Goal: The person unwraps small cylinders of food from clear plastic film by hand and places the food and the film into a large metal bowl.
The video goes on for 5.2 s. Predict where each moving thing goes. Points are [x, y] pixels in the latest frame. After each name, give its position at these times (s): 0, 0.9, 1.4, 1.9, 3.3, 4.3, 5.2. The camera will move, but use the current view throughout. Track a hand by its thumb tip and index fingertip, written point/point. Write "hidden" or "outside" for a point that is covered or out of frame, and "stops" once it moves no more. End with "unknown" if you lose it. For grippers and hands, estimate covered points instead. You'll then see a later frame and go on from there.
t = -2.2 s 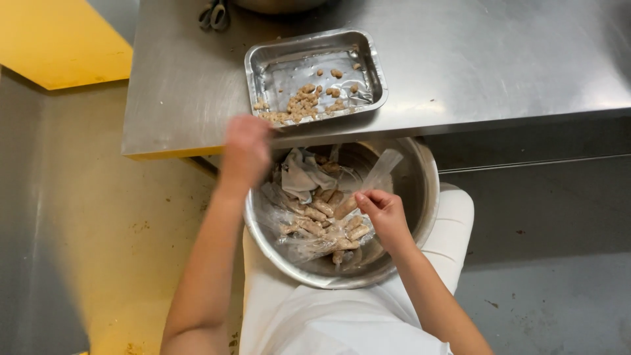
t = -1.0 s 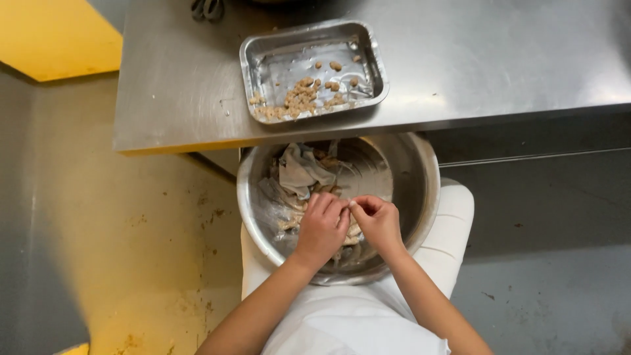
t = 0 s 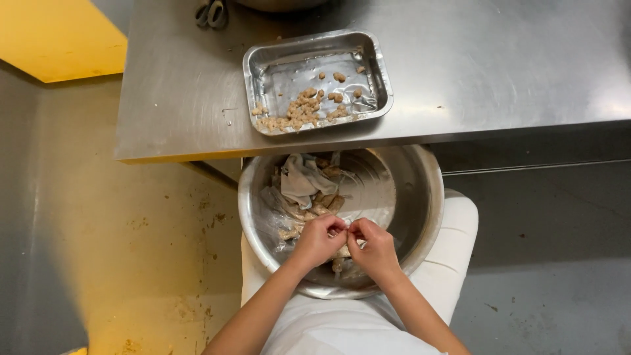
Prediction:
white cloth with orange and blue print: [304, 180] [327, 187] [292, 187] [337, 226] [326, 204] [291, 231] [291, 231]
food cylinder in clear film: [347, 235] [356, 216] [353, 237] [337, 252] hidden hidden hidden
food cylinder in clear film: hidden hidden hidden hidden hidden [326, 172] [336, 216]
left hand: [347, 234]/[347, 228] [353, 205]/[352, 188] [297, 179]/[286, 155] [329, 212]/[332, 208] [310, 208]/[307, 183] [319, 181]/[311, 170] [240, 141]/[228, 118]
right hand: [350, 234]/[350, 234] [357, 209]/[355, 211] [361, 218]/[353, 225] [335, 238]/[327, 235] [366, 199]/[357, 195] [329, 165]/[322, 171] [340, 217]/[336, 222]

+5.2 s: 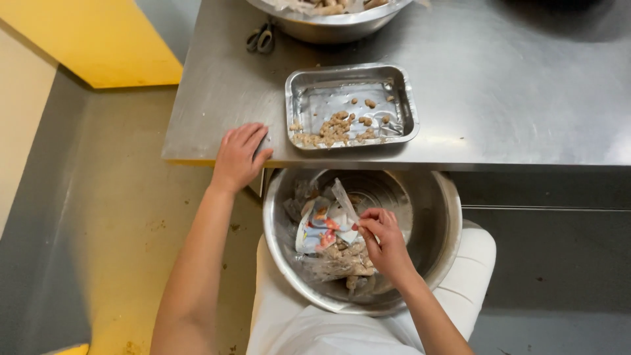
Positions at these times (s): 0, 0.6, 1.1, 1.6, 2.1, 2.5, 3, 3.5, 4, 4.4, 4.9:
food cylinder in clear film: [356, 227] [365, 229] [363, 228] [371, 219] [367, 228] [376, 235] [356, 230] [367, 218] [358, 222] [365, 223] [367, 244]
left hand: [274, 150]/[266, 130] [365, 216]/[373, 216] [263, 132]/[264, 127] [379, 207]/[381, 215] [343, 186]/[346, 205] [356, 222]/[358, 238] [318, 182]/[321, 172] [262, 161]/[270, 156] [335, 184]/[344, 186] [310, 167]/[318, 165] [364, 248]/[362, 245]
right hand: [360, 229]/[356, 233] [374, 207]/[369, 207] [366, 219]/[359, 224] [372, 217]/[359, 208] [373, 228]/[364, 236] [379, 219]/[377, 219] [375, 224]/[372, 222] [384, 208]/[384, 204] [374, 215]/[370, 215] [380, 225]/[381, 220] [375, 243]/[376, 235]

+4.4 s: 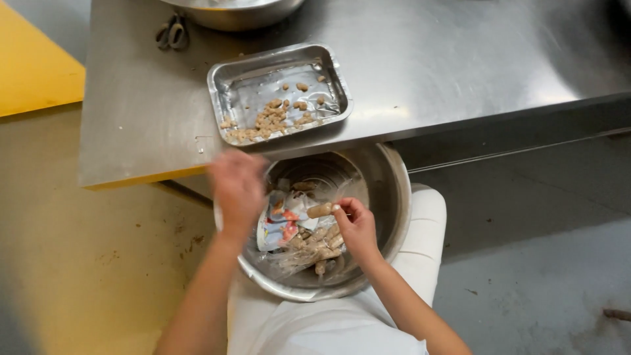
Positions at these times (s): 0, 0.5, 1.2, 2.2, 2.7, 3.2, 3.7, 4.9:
white cloth with orange and blue print: [282, 219] [282, 219] [282, 219] [295, 191] [276, 187] stops
food cylinder in clear film: [320, 210] [326, 231] [328, 239] [313, 209] hidden hidden hidden hidden
food cylinder in clear film: hidden hidden hidden hidden hidden [342, 222] [324, 254] [331, 230]
left hand: [251, 165]/[259, 162] [324, 235]/[321, 232] [324, 237]/[327, 236] [281, 185]/[282, 181] [276, 109]/[246, 53] [327, 197]/[334, 200] [301, 179]/[310, 203] [328, 228]/[324, 226]
right hand: [335, 209]/[335, 204] [334, 228]/[333, 220] [332, 236]/[326, 229] [330, 200]/[324, 205] [343, 247]/[334, 238] [343, 234]/[344, 210] [328, 231]/[325, 241] [332, 227]/[333, 234]

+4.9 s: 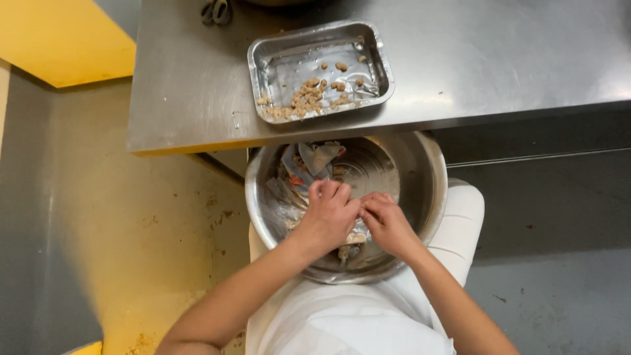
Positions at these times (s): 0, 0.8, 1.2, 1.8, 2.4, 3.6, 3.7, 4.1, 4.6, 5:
white cloth with orange and blue print: [309, 165] [309, 165] [309, 165] [309, 165] [309, 165] [309, 165] [309, 165] [313, 165] [334, 174] [284, 170]
food cylinder in clear film: [358, 215] [373, 214] [335, 223] [346, 192] [338, 196] [345, 225] [347, 224] [348, 224] [338, 201] [341, 189]
left hand: [355, 213]/[351, 210] [378, 205]/[383, 212] [347, 193]/[347, 199] [254, 144]/[260, 141] [297, 147]/[307, 144] [343, 221]/[345, 217] [343, 216]/[344, 213] [325, 187]/[322, 180] [322, 174]/[321, 177] [352, 203]/[343, 169]
right hand: [359, 212]/[360, 219] [370, 199]/[368, 198] [342, 213]/[340, 212] [365, 179]/[362, 178] [356, 186]/[353, 182] [348, 222]/[346, 222] [353, 219]/[347, 214] [347, 205]/[341, 205] [337, 195]/[332, 192] [345, 172]/[338, 170]

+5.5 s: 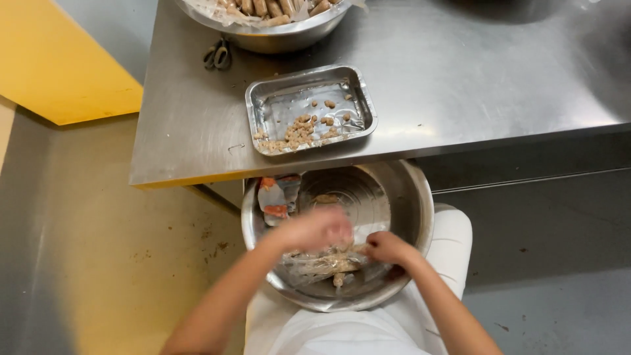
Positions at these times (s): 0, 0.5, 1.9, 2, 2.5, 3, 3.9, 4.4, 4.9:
food cylinder in clear film: [361, 248] [352, 236] [380, 227] [403, 218] [392, 220] [360, 233] [337, 252] [343, 213] [343, 228]
left hand: [342, 239]/[349, 235] [359, 203]/[367, 215] [364, 234]/[359, 228] [367, 207]/[362, 198] [369, 202]/[374, 180] [352, 201]/[354, 218] [282, 171]/[280, 165] [257, 173]/[266, 174] [339, 217]/[339, 219]
right hand: [365, 249]/[368, 251] [353, 226]/[348, 225] [377, 231]/[373, 233] [405, 222]/[398, 224] [389, 221]/[379, 228] [362, 231]/[354, 237] [346, 238]/[344, 238] [356, 202]/[353, 198] [351, 204]/[347, 203]

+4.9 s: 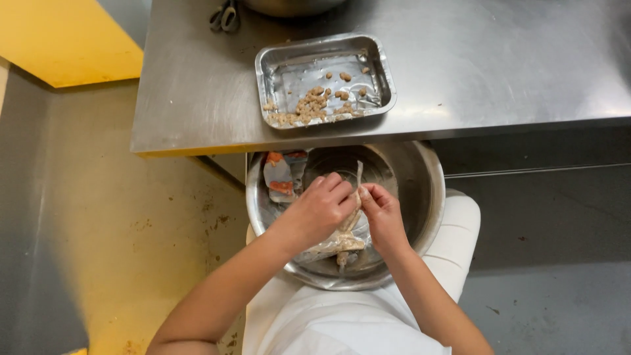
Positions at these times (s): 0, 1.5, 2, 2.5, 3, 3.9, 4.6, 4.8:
white cloth with orange and blue print: [283, 175] [283, 175] [286, 175] [328, 185] [312, 184] [301, 178] stops
food cylinder in clear film: [352, 214] [342, 232] [343, 236] [332, 209] hidden hidden hidden hidden
food cylinder in clear film: hidden hidden hidden hidden hidden [360, 214] [367, 216] [347, 207]
left hand: [349, 203]/[349, 205] [336, 227]/[336, 225] [296, 204]/[298, 200] [316, 174]/[321, 183] [323, 176]/[326, 172] [366, 186]/[373, 200] [250, 148]/[242, 127] [260, 157]/[271, 154]
right hand: [361, 190]/[356, 189] [348, 227]/[342, 223] [342, 216]/[335, 216] [335, 208]/[331, 209] [356, 230]/[347, 221] [363, 214]/[352, 214] [368, 215]/[366, 223] [366, 199]/[359, 199]

